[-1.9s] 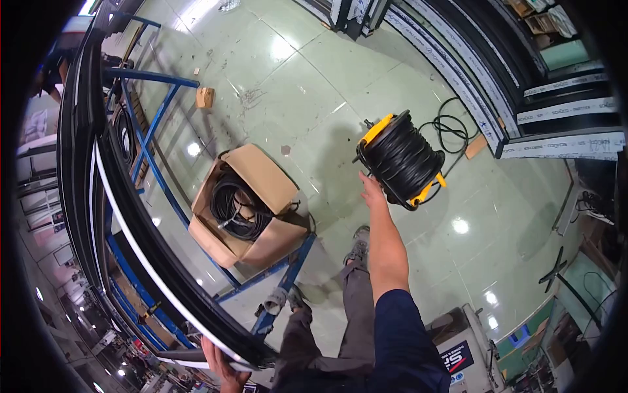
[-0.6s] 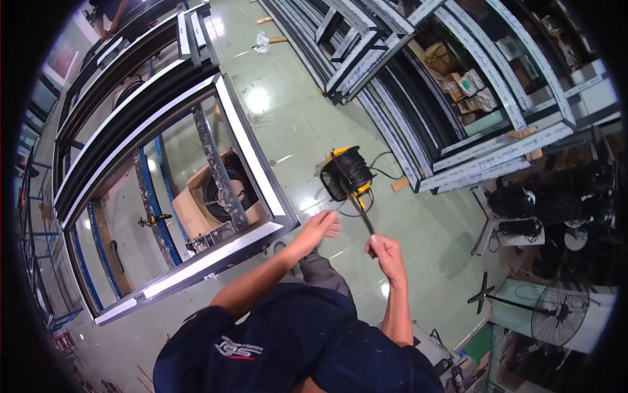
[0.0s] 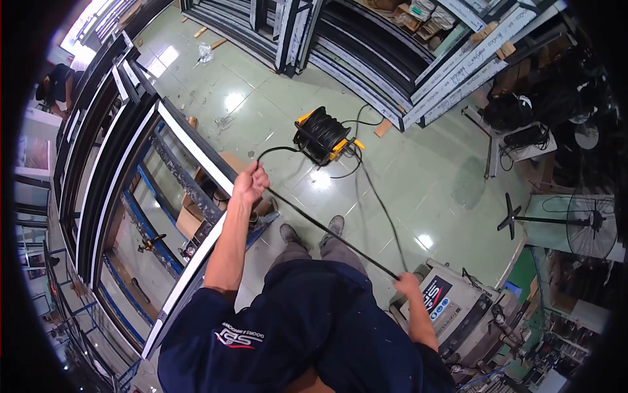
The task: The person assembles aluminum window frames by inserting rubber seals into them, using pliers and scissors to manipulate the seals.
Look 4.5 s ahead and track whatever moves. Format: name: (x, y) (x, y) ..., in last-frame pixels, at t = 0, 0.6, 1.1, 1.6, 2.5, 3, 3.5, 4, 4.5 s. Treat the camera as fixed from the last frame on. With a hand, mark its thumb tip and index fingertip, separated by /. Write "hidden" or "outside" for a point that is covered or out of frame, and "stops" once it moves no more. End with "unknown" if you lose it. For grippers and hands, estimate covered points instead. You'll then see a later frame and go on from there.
long black rubber seal strip: (329, 232) (321, 201) (311, 205) (370, 248) (409, 274) (369, 202) (264, 237) (261, 246) (217, 296)
left hand: (254, 161)/(261, 163) (313, 159)/(322, 162) (256, 234)/(273, 227) (320, 166)/(319, 179) (369, 202)/(375, 205) (372, 213)/(367, 219) (220, 331)/(231, 333) (206, 326)/(216, 330) (200, 329)/(209, 328)
right hand: (396, 282)/(399, 281) (372, 204)/(363, 210) (305, 132)/(299, 144) unknown

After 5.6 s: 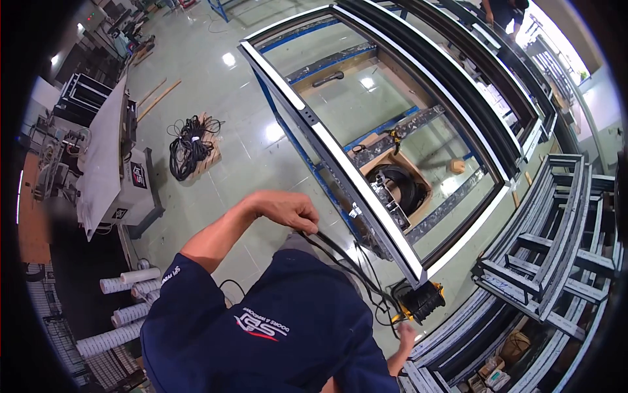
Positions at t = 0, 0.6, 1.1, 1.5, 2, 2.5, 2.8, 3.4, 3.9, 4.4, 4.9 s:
long black rubber seal strip: (355, 269) (281, 190) (267, 148) (276, 93) (237, 94) (232, 46) (244, 50) (205, 14) (228, 22) (230, 4) (255, 11)
left hand: (317, 232)/(305, 233) (208, 149)/(208, 154) (199, 110)/(205, 105) (261, 91)/(266, 98) (212, 56)/(211, 59) (226, 44)/(226, 47) (216, 35)/(215, 39) (203, 11)/(205, 13) (219, 15)/(221, 17) outside outside
right hand: (401, 322)/(400, 324) (392, 245)/(384, 255) (396, 239)/(389, 242) (280, 92)/(284, 99) (347, 242)/(332, 248) (231, 49)/(231, 54) (301, 73)/(294, 83) (237, 57)/(252, 57) (237, 30)/(236, 34) (228, 12)/(239, 13) (231, 45)/(229, 48)

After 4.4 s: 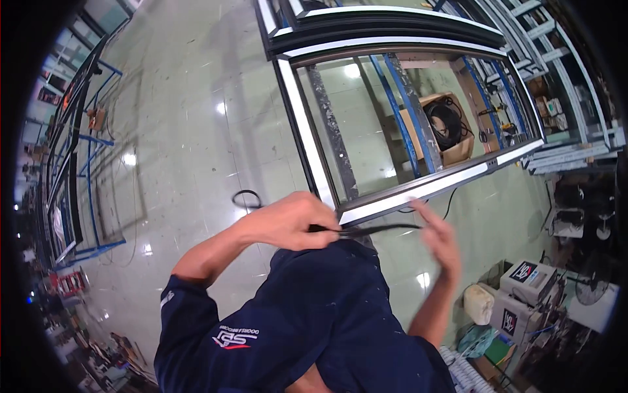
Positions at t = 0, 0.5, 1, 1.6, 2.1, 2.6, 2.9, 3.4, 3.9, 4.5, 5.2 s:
long black rubber seal strip: (378, 229) (369, 173) (324, 115) (347, 129) (340, 138) (343, 139) (323, 126) (317, 119) (318, 122) (319, 119) (313, 120)
left hand: (331, 238)/(328, 234) (287, 122)/(284, 125) (303, 51)/(303, 55) (326, 72)/(324, 74) (317, 113)/(325, 110) (319, 109)/(323, 111) (300, 68)/(301, 68) stops
right hand: (422, 232)/(416, 206) (450, 229)/(444, 235) (356, 221)/(359, 219) (369, 205)/(365, 207) (356, 176)/(355, 180) (366, 182)/(362, 186) (354, 205)/(355, 209) (346, 203)/(347, 206) (342, 204)/(345, 206) (343, 198)/(346, 199) (343, 204)/(347, 204)

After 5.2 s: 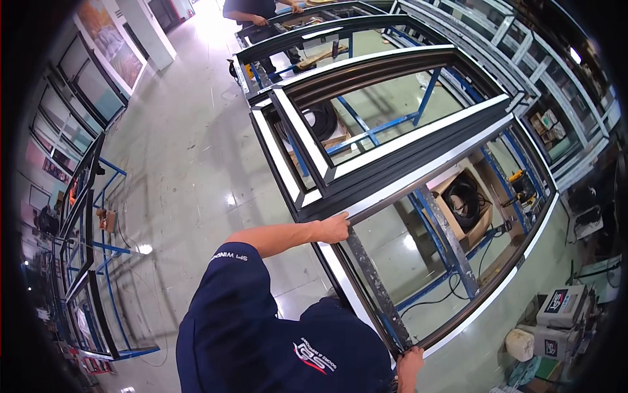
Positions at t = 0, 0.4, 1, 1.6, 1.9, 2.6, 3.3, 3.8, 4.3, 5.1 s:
long black rubber seal strip: (365, 298) (368, 295) (369, 292) (368, 292) (369, 294) (369, 296) (424, 313) hidden hidden hidden
left hand: (337, 236)/(334, 235) (339, 237)/(335, 235) (339, 237)/(335, 236) (338, 238)/(336, 236) (339, 236)/(335, 235) (336, 237)/(336, 234) (346, 266)/(350, 261) (220, 235)/(222, 240) (192, 223)/(193, 225) (179, 125)/(179, 127)
right hand: (401, 358)/(405, 356) (402, 355)/(406, 356) (401, 357)/(406, 355) (403, 356)/(407, 353) (403, 355)/(407, 353) (401, 353)/(406, 354) (425, 326)/(424, 333) (338, 209)/(338, 214) (224, 112)/(225, 115) (234, 51)/(234, 53)

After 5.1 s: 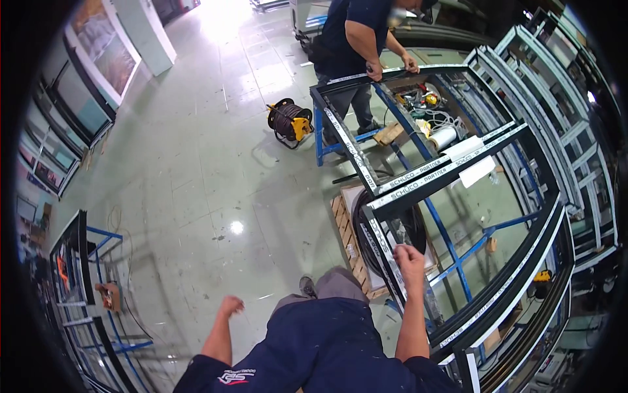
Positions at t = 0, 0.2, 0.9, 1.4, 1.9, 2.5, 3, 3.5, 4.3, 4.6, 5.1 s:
dark gray-handled scissors: hidden hidden hidden hidden hidden hidden (408, 85) (409, 89) (377, 70) stops
left hand: (242, 302)/(244, 304) (231, 236)/(231, 242) (288, 142)/(289, 144) (256, 115)/(256, 120) (268, 113)/(267, 117) (314, 80)/(315, 83) (365, 82)/(366, 83) (366, 76)/(365, 80) (367, 76)/(364, 82) (367, 80)/(365, 86) (390, 66)/(394, 67)
right hand: (399, 248)/(395, 247) (405, 210)/(400, 210) (337, 96)/(338, 101) (332, 89)/(332, 94) (340, 87)/(335, 93) (382, 94)/(383, 97) (403, 86)/(407, 88) (405, 90)/(408, 94) (378, 70)/(379, 73) (374, 72)/(378, 77) (373, 73)/(374, 76)

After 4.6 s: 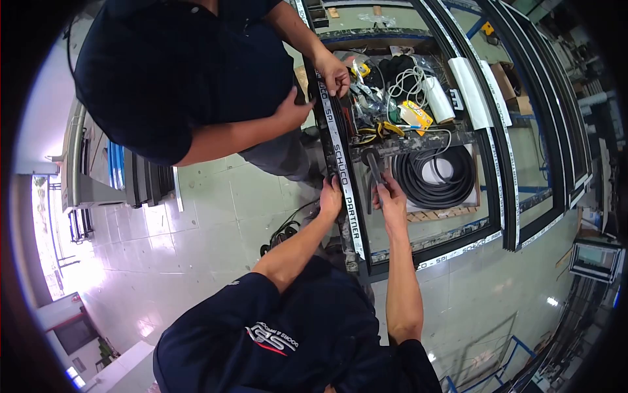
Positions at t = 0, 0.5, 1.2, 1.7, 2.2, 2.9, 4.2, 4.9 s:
dark gray-handled scissors: (375, 175) (363, 177) (354, 169) (357, 163) (355, 167) (356, 164) (358, 178) (355, 170)
left hand: (336, 175)/(332, 176) (346, 132)/(351, 126) (344, 142)/(348, 140) (347, 144)/(347, 139) (348, 144)/(347, 139) (347, 139)/(348, 136) (346, 156)/(347, 148) (352, 157)/(348, 148)
right hand: (380, 184)/(379, 174) (370, 180)/(367, 177) (359, 179)/(358, 177) (360, 174)/(358, 174) (362, 170)/(356, 174) (364, 168)/(359, 171) (365, 183)/(365, 184) (363, 178)/(365, 179)

